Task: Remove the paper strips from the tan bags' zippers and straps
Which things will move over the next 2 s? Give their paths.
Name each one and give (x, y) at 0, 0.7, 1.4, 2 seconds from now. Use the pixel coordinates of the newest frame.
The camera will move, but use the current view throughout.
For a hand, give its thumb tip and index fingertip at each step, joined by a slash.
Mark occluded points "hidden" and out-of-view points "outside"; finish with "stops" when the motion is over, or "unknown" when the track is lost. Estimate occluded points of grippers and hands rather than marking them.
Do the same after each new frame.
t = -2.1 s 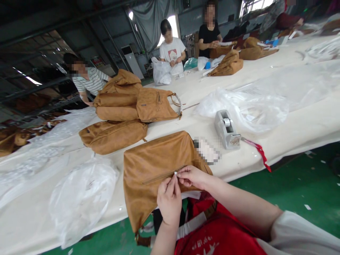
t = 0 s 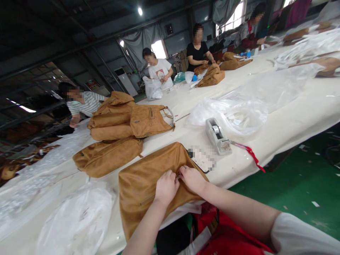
left hand: (175, 179)/(176, 181) (175, 179)/(174, 179) (175, 195)/(159, 172) (174, 196)/(160, 174)
right hand: (181, 175)/(181, 175) (186, 177)/(182, 176) (176, 186)/(176, 185) (178, 183)/(180, 182)

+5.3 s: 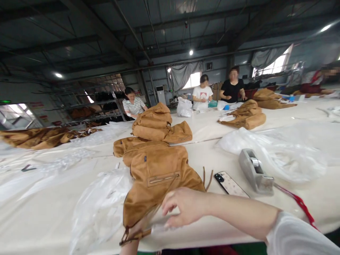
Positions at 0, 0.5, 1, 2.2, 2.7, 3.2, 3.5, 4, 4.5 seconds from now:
tan shoulder bag: (160, 177) (160, 173) (168, 202) (183, 181) stops
white paper strip: hidden hidden hidden hidden hidden (261, 164) (199, 246) outside outside
right hand: (168, 224)/(162, 210) (203, 192)/(198, 188) (230, 214)/(225, 219) (268, 152)/(268, 151) (275, 153)/(272, 153) (262, 155)/(253, 154) (208, 242)/(202, 247) (192, 196)/(191, 200) (200, 201)/(196, 207)

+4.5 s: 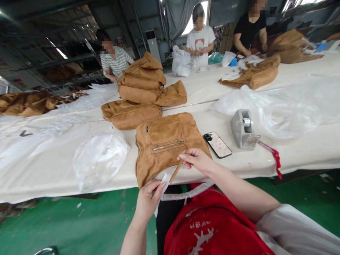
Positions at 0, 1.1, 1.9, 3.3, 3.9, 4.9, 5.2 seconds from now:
white paper strip: (160, 194) (168, 188) (175, 167) (174, 172) (175, 172) (178, 149) (178, 150)
left hand: (163, 185)/(165, 186) (177, 161)/(177, 166) (182, 146)/(181, 151) (179, 151)/(179, 150) (177, 152)/(180, 156) stops
right hand: (181, 156)/(178, 161) (181, 153)/(184, 158) (187, 147)/(185, 146) (182, 144)/(185, 151) (195, 148)/(192, 148) (256, 139)/(254, 143) (256, 143)/(256, 148)

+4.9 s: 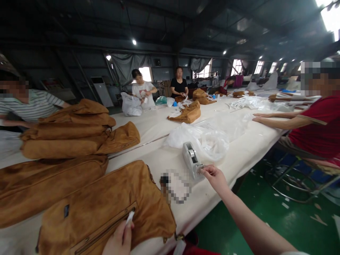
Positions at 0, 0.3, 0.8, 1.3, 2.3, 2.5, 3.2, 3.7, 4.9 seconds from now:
white paper strip: (130, 218) (128, 221) outside outside outside outside outside outside (136, 251)
small piece of clear tape: (201, 167) (205, 170) (135, 214) hidden hidden hidden hidden hidden hidden
left hand: (128, 227)/(131, 227) (128, 226)/(132, 230) (129, 225)/(133, 234) (131, 226)/(134, 233) (133, 229)/(139, 234) (131, 238)/(132, 240) (134, 236)/(136, 247) (133, 243)/(138, 243) unknown
right hand: (202, 170)/(203, 173) (204, 174)/(206, 177) (135, 215)/(141, 220) (132, 224)/(136, 228) (135, 227)/(139, 233) (138, 211)/(141, 233) (134, 236)/(140, 242) (152, 196)/(155, 211) (206, 161)/(205, 168)

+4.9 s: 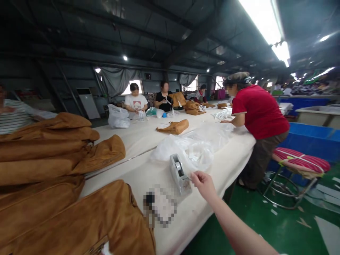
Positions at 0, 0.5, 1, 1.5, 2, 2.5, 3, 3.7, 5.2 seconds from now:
right hand: (191, 174)/(191, 181) (192, 159)/(191, 158) outside outside outside outside outside outside outside

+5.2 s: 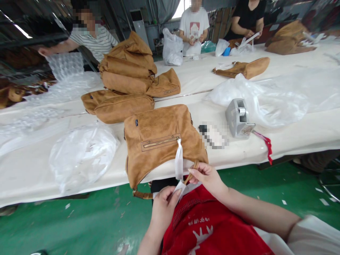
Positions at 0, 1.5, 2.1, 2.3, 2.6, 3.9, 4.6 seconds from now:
white paper strip: (179, 190) (188, 178) (194, 182) (193, 183) (190, 184) (192, 184) (190, 182)
left hand: (180, 191)/(181, 195) (190, 175)/(189, 178) (199, 170)/(200, 171) (200, 168)/(200, 168) (198, 170)/(196, 171) (195, 165)/(197, 169) (194, 166)/(196, 169)
right hand: (190, 171)/(191, 176) (203, 176)/(196, 167) (205, 175)/(199, 174) (204, 176)/(197, 175) (202, 174)/(196, 172) (199, 169)/(200, 178) (197, 168)/(199, 178)

